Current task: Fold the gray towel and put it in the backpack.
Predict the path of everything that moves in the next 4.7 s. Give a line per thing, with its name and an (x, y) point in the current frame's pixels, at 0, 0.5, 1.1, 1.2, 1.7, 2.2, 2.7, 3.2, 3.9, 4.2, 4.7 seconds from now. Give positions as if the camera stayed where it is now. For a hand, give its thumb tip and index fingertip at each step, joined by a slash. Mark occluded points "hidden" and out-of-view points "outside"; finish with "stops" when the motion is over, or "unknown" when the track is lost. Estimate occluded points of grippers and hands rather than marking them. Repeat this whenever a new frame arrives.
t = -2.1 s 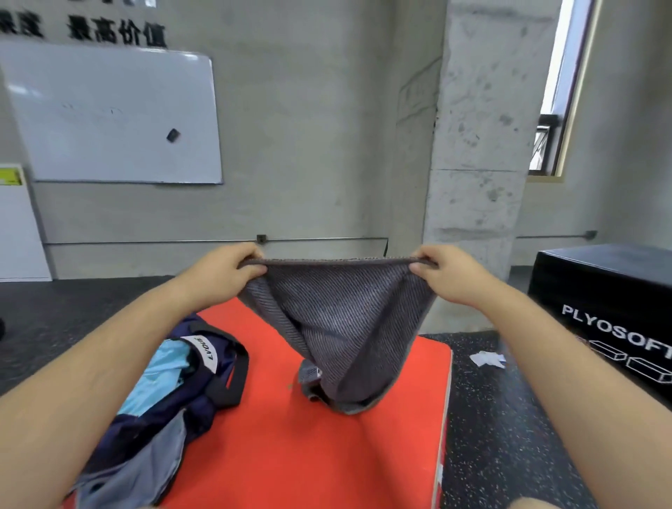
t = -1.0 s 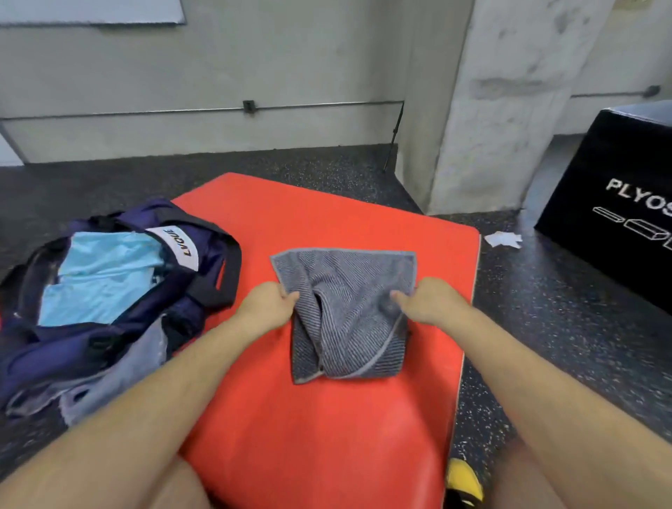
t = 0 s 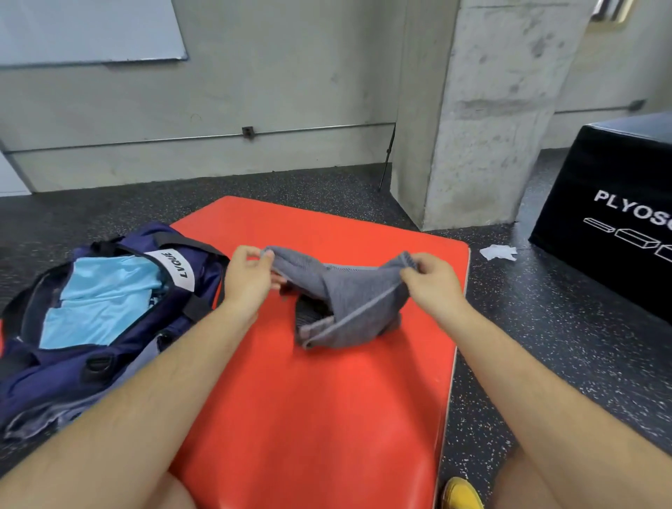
gray striped towel: (344, 299) (346, 302) (335, 249) (325, 254) (301, 230) (284, 228) (298, 233) (305, 207) (329, 316) (330, 341) (336, 375)
left hand: (269, 251)/(266, 257) (332, 300)/(330, 307) (225, 161)/(235, 169) (211, 137)/(219, 153) (177, 121)/(187, 125) (166, 119)/(161, 87) (189, 114)/(178, 113) (198, 172)/(204, 180) (321, 322)/(311, 296) (326, 359)/(315, 326) (317, 309)/(314, 287)
right hand: (404, 275)/(397, 269) (370, 300)/(385, 302) (419, 186)/(425, 197) (419, 155)/(425, 172) (450, 122)/(426, 107) (427, 112)/(419, 77) (412, 115)/(411, 109) (413, 155)/(410, 171) (337, 326)/(344, 300) (339, 364)/(349, 329) (345, 312)/(343, 286)

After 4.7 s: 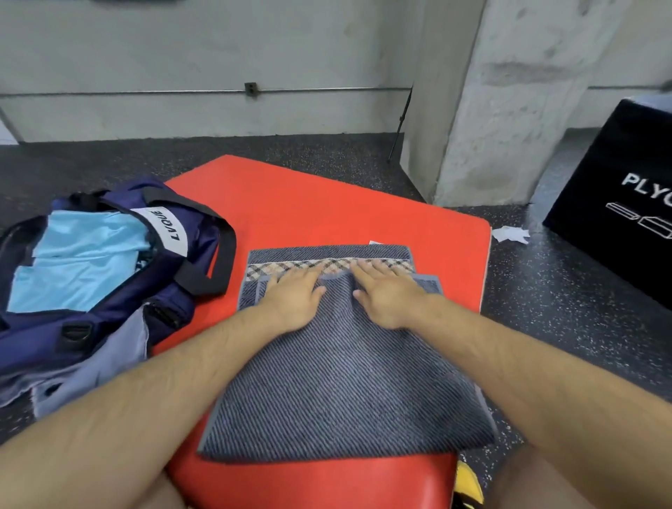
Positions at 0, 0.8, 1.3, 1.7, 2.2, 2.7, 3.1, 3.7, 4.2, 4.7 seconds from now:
gray striped towel: (342, 357) (345, 355) (330, 324) (329, 321) (324, 322) (334, 296) (339, 210) (335, 227) (336, 382) (328, 358)
left hand: (325, 285)/(322, 259) (275, 276)/(260, 278) (261, 246)/(251, 255) (268, 250)/(261, 250) (267, 241)/(258, 242) (252, 198)/(247, 210) (193, 100)/(180, 101) outside (203, 247)/(225, 249) (243, 264)/(252, 259)
right hand: (356, 289)/(355, 260) (405, 277)/(408, 278) (394, 247)/(404, 251) (392, 246)/(397, 247) (393, 260)/(398, 257) (428, 215)/(428, 215) (490, 97)/(480, 98) outside (458, 241)/(439, 251) (408, 270)/(399, 263)

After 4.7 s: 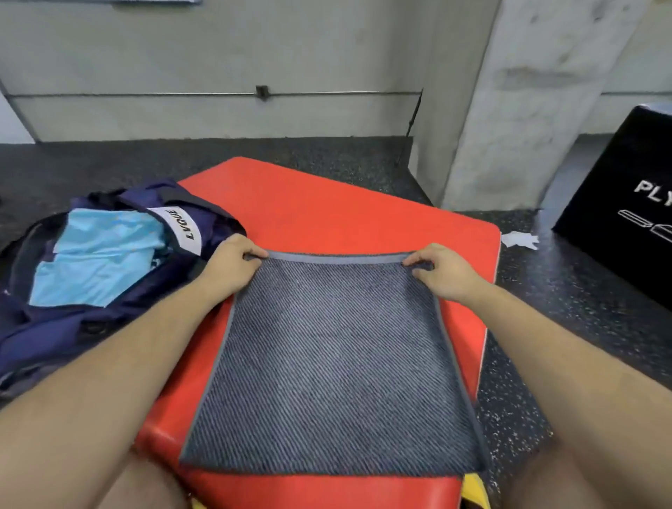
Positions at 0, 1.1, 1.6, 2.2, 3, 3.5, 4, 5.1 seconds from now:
gray striped towel: (336, 359) (343, 333) (343, 336) (350, 323) (330, 303) stops
left hand: (255, 264)/(263, 259) (219, 344)/(240, 340) (278, 381)/(291, 342) (346, 338)/(363, 306) (327, 333)/(328, 297) (319, 394)/(322, 348) (284, 367)/(315, 340) (307, 296)/(305, 264)
right hand: (418, 273)/(408, 267) (458, 365)/(446, 358) (415, 389)/(404, 342) (365, 332)/(384, 304) (352, 339)/(348, 304) (364, 393)/(353, 353) (384, 365)/(363, 343) (361, 295)/(354, 275)

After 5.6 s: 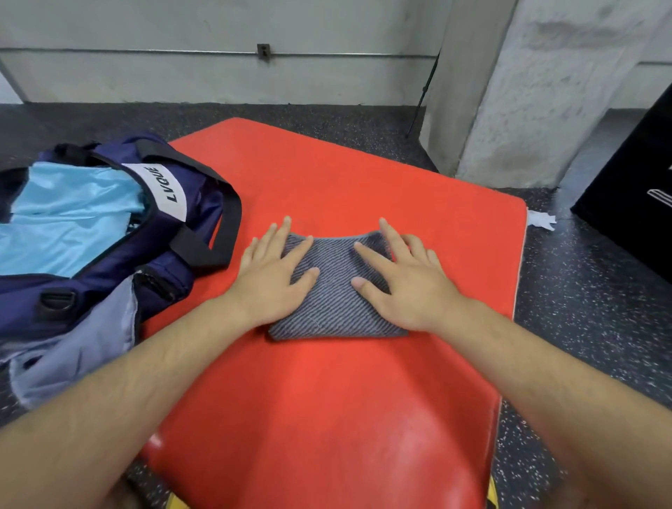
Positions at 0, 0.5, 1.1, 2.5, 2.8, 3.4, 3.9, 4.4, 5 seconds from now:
gray striped towel: (336, 288) (338, 295) (339, 294) (241, 221) (151, 215) (46, 194) (49, 209) hidden hidden
navy duffel-style backpack: (89, 244) (89, 244) (89, 244) (89, 244) (89, 244) (89, 244) (82, 256) (74, 242) (85, 232)
left hand: (317, 267)/(313, 235) (305, 299)/(321, 272) (339, 313)/(332, 258) (226, 177)/(219, 125) (121, 167)/(112, 121) (27, 203)/(17, 173) outside (15, 174)/(38, 153) (72, 186)/(80, 176)
right hand: (354, 279)/(355, 243) (377, 299)/(356, 269) (338, 329)/(337, 256) (257, 187)/(238, 126) (162, 179)/(139, 127) (32, 163)/(54, 137) (21, 209)/(50, 169) (41, 199)/(76, 181) (148, 140)/(122, 98)

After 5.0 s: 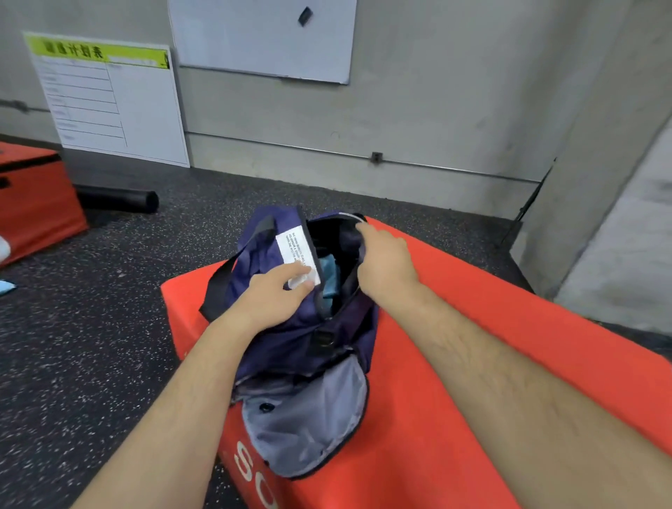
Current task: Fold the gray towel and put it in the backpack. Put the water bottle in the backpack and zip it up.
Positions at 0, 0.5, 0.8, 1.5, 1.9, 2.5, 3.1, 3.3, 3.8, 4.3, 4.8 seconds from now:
navy duffel-style backpack: (302, 310) (333, 326) (338, 322) (448, 378) (484, 389) outside outside outside outside outside (545, 429)
left hand: (314, 280)/(309, 269) (348, 267)/(354, 255) (350, 274)/(351, 258) (486, 352)/(480, 329) (639, 399)/(612, 380) outside outside outside outside outside outside/(656, 413)
right hand: (372, 258)/(359, 226) (336, 313)/(359, 282) (352, 334)/(366, 277) (521, 399)/(511, 335) (665, 406)/(650, 385) outside outside outside outside outside outside

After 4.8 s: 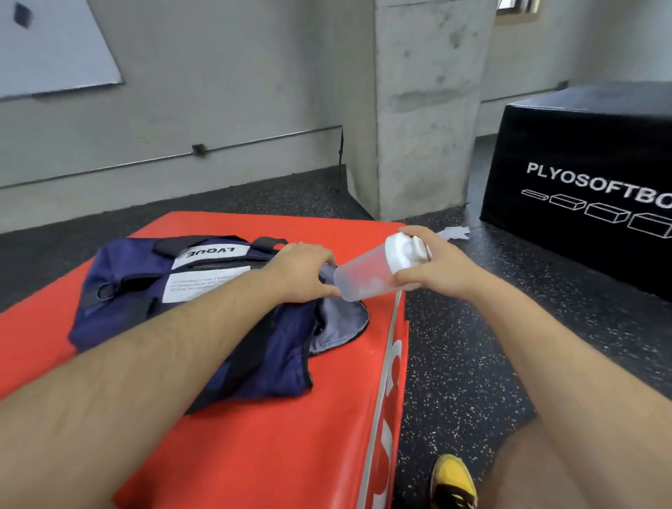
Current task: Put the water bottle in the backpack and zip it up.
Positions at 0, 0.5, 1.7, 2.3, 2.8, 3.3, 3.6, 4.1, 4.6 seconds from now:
navy duffel-style backpack: (205, 315) (214, 323) (207, 306) (212, 293) (207, 295) (186, 311) (141, 319) (157, 315) (159, 311)
clear water bottle with white lid: (380, 268) (356, 281) (309, 281) (286, 298) (276, 297) hidden hidden hidden hidden
left hand: (342, 291)/(335, 264) (284, 279)/(294, 278) (277, 211)/(270, 212) (282, 208)/(277, 211) (283, 219)/(276, 219) (254, 228)/(255, 227) (122, 235)/(126, 232) (75, 304)/(71, 289) (67, 306)/(78, 303)
right hand: (392, 278)/(397, 230) (370, 290)/(371, 241) (323, 298)/(332, 252) (296, 308)/(292, 283) (276, 295)/(285, 290) (262, 230)/(262, 224) (139, 244)/(139, 229) (77, 294)/(91, 285) (86, 295)/(96, 284)

